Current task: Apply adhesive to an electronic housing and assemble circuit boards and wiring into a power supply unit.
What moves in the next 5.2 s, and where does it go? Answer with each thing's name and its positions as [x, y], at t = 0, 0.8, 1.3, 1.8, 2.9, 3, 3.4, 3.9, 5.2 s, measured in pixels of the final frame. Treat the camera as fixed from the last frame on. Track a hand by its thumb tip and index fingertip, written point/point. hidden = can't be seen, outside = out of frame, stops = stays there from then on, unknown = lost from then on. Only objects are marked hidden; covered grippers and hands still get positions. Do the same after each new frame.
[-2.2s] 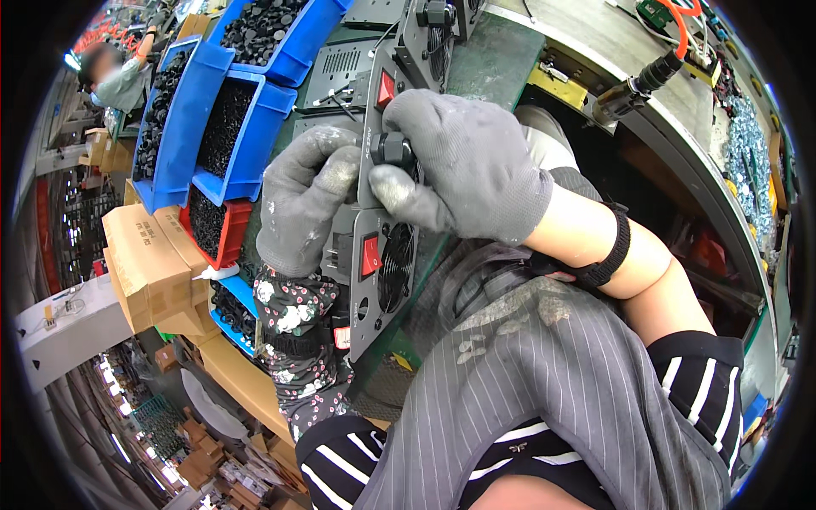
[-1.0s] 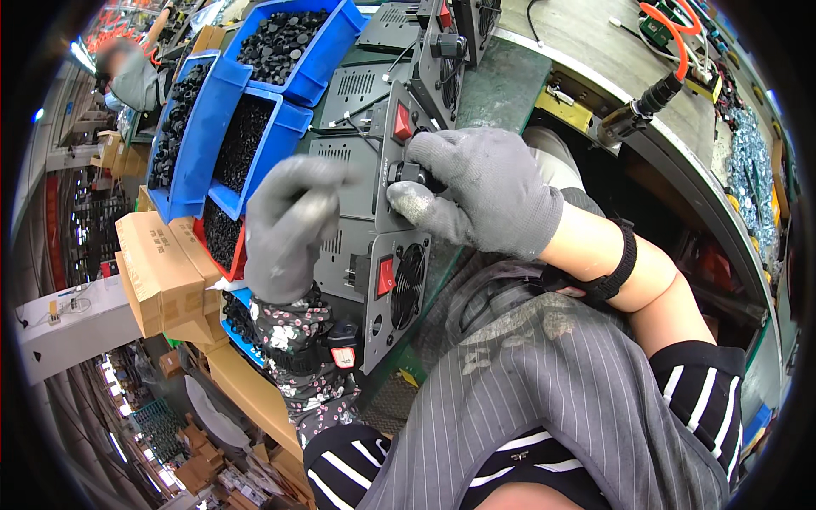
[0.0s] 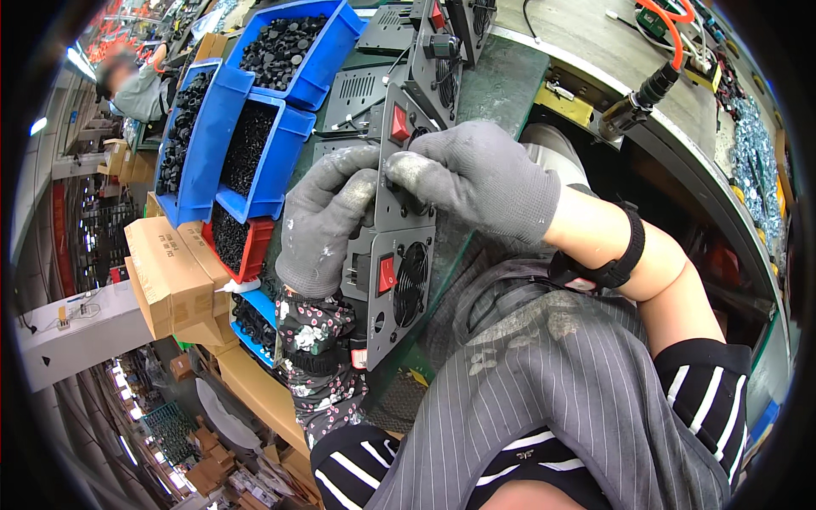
gray metal housing panel with fan and red switch: [385, 288] [385, 288] [385, 288] [385, 288] [385, 288] [385, 288] [385, 288] [385, 288] [372, 273]
black plastic cable gland: [405, 185] [400, 178] [410, 172] [420, 173] [408, 179] stops
black plastic cable gland: hidden hidden hidden hidden hidden hidden [324, 236] [449, 177] [395, 309]
left hand: [372, 177]/[379, 157] [379, 176]/[381, 151] [381, 170]/[382, 153] [382, 173]/[383, 156] [315, 161]/[318, 147] [304, 158]/[325, 137] [337, 266]/[334, 213] [244, 292]/[246, 300] [360, 309]/[359, 289]
right hand: [401, 180]/[431, 180] [414, 184]/[420, 149] [390, 203]/[410, 164] [390, 194]/[421, 176] [477, 167]/[474, 139] [432, 197]/[424, 137] [348, 265]/[341, 239] [465, 205]/[464, 168] [395, 322]/[396, 296]

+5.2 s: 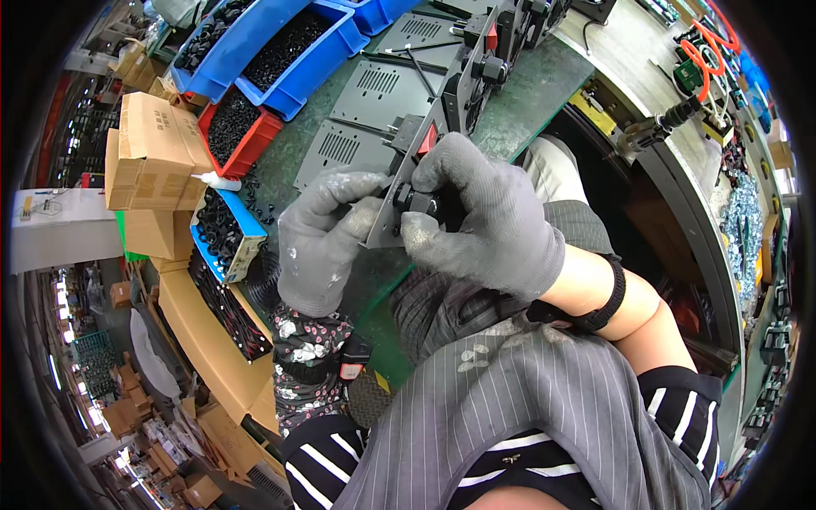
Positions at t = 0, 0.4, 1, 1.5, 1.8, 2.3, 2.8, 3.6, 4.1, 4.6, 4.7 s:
gray metal housing panel with fan and red switch: [393, 176] [415, 162] [418, 171] [414, 177] [415, 178] [412, 175] [399, 197] [414, 179] stops
black plastic cable gland: [422, 204] [464, 190] [464, 201] [459, 210] [447, 209] [464, 204] [463, 206] [439, 214] [434, 211] [442, 207] [440, 206]
left hand: [377, 199]/[379, 181] [415, 198]/[423, 177] [432, 217]/[422, 182] [426, 227]/[416, 186] [416, 227]/[408, 190] [393, 211]/[405, 185] [346, 277]/[370, 255] [417, 227]/[400, 182] [409, 222]/[397, 178] [411, 216]/[405, 184] [413, 214]/[405, 181]
right hand: [416, 222]/[431, 187] [444, 209]/[452, 166] [440, 233]/[456, 186] [446, 230]/[471, 184] [444, 236]/[462, 192] [444, 233]/[473, 199] [443, 233]/[468, 200] [448, 230]/[458, 189] [434, 225]/[448, 186] [423, 240]/[448, 200] [421, 237]/[449, 201]

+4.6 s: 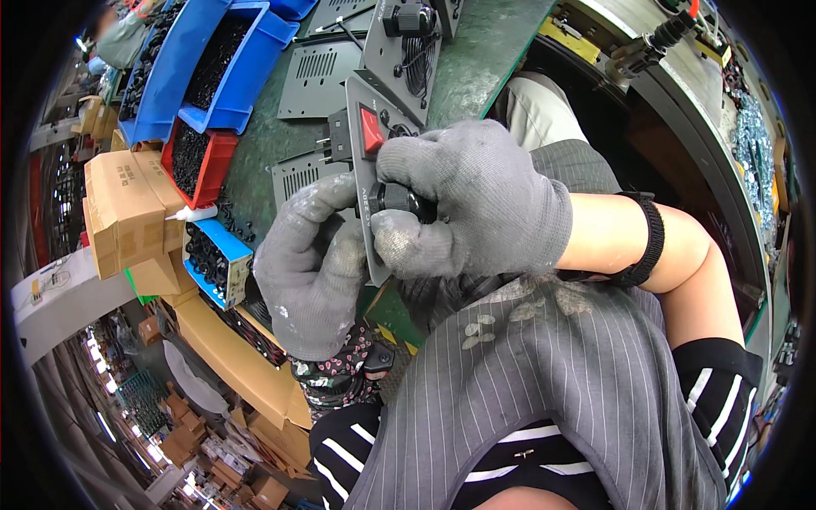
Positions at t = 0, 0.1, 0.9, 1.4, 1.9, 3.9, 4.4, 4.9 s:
gray metal housing panel with fan and red switch: [360, 172] [357, 170] [357, 169] [348, 168] [361, 183] [323, 195] stops
black plastic cable gland: [396, 200] [393, 200] [395, 194] [399, 201] [425, 227] [391, 210] stops
white glue bottle with red label: [196, 213] [196, 213] [196, 213] [196, 213] [196, 213] [275, 269] [265, 274] [243, 221]
left hand: [361, 222]/[351, 183] [361, 221]/[348, 181] [364, 228]/[346, 176] [328, 260]/[297, 226] [428, 223]/[392, 196] [279, 289]/[256, 252] [298, 289]/[261, 252] [255, 253]/[241, 213]
right hand: [383, 244]/[404, 188] [379, 242]/[406, 190] [382, 233]/[413, 201] [400, 246]/[398, 181] [460, 133]/[458, 120] [490, 32]/[486, 42] [510, 37]/[498, 16] [484, 40]/[486, 36]

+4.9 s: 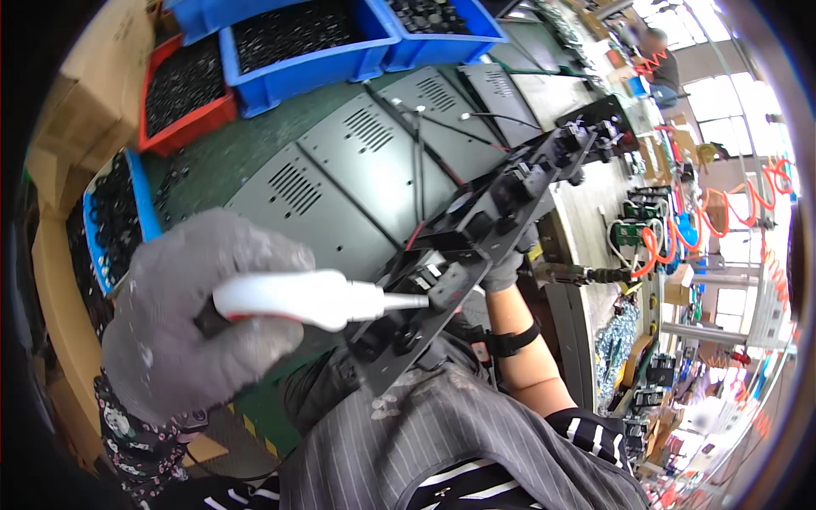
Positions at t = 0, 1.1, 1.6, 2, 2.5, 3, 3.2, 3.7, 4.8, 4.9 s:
white glue bottle with red label: [300, 300] [482, 109] [533, 131] [538, 116] [583, 117] [592, 123] [588, 122] outside [129, 174] [141, 173]
left hand: [287, 339]/[292, 283] [488, 122]/[476, 102] [525, 132]/[531, 113] [534, 116]/[533, 97] [583, 117]/[568, 97] [593, 120]/[574, 101] [591, 116]/[574, 99] outside [131, 180]/[96, 179] [153, 233]/[108, 219]
right hand: [488, 216]/[483, 205] [471, 228]/[471, 224] [478, 230]/[479, 227] [474, 232]/[474, 227] [467, 236]/[469, 228] [464, 239]/[467, 230] [467, 236]/[470, 227] [479, 229]/[478, 223] [484, 230]/[485, 226] [507, 233]/[514, 223]

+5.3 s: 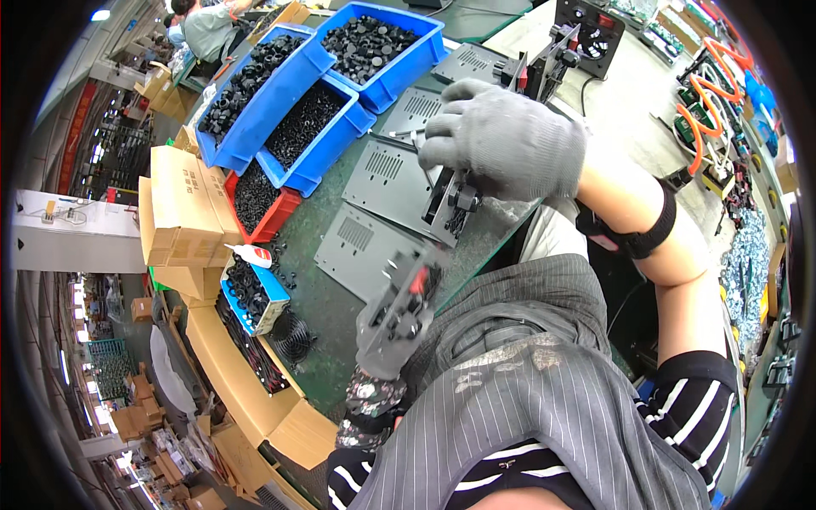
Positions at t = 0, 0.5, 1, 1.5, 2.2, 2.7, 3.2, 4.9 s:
gray metal housing panel with fan and red switch: [383, 278] [375, 350] [390, 359] outside [591, 23] outside stops
gray metal housing panel with fan and red switch: [421, 189] [351, 269] [365, 287] hidden [597, 4] outside stops
gray metal housing panel with fan and red switch: [427, 117] [427, 117] [427, 117] [427, 117] [427, 117] [456, 135] [414, 233] hidden
gray metal housing panel with fan and red switch: [504, 70] [504, 70] [504, 70] [504, 70] [504, 70] [504, 83] [394, 176] [408, 172]
beige conveyor pallet board: [625, 102] [625, 102] [625, 102] [625, 102] [625, 102] [625, 102] [625, 102] [538, 35]
left hand: [427, 322]/[409, 293] [413, 352]/[375, 311] [344, 258]/[301, 189] [393, 51]/outside [461, 179]/[431, 129] [463, 226]/[454, 194] [440, 282]/[381, 222] unknown
right hand: [477, 176]/[426, 153] [379, 327]/[365, 283] [420, 339]/[379, 295] unknown

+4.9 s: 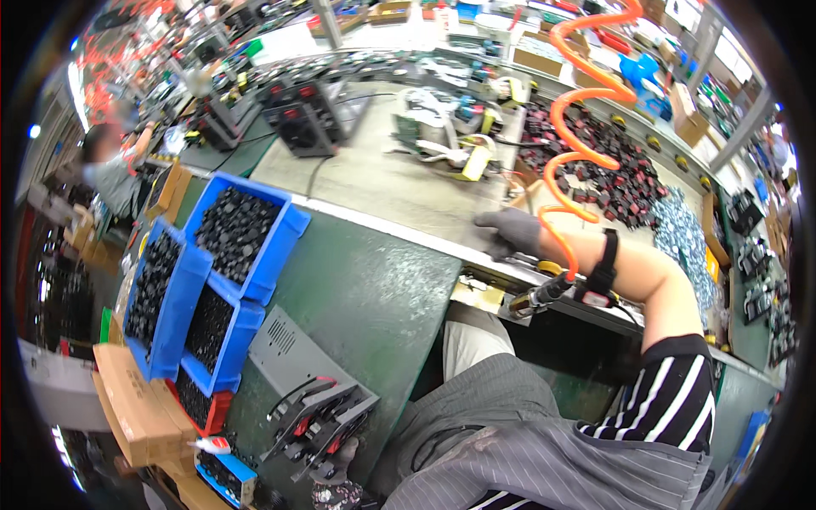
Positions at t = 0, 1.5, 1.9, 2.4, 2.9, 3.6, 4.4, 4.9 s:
small cardboard box of metal parts: [542, 210] [542, 210] [494, 177] [493, 197] [493, 197] [507, 188] [679, 227] [730, 423]
beige conveyor pallet board: [389, 159] [296, 122] stops
right hand: [479, 216]/[488, 239] [420, 193]/[422, 188] [536, 225]/[533, 210] [579, 237]/[568, 220] [592, 270]/[593, 264] [536, 232]/[525, 216] [680, 299]/[686, 277] [724, 418]/[731, 420]

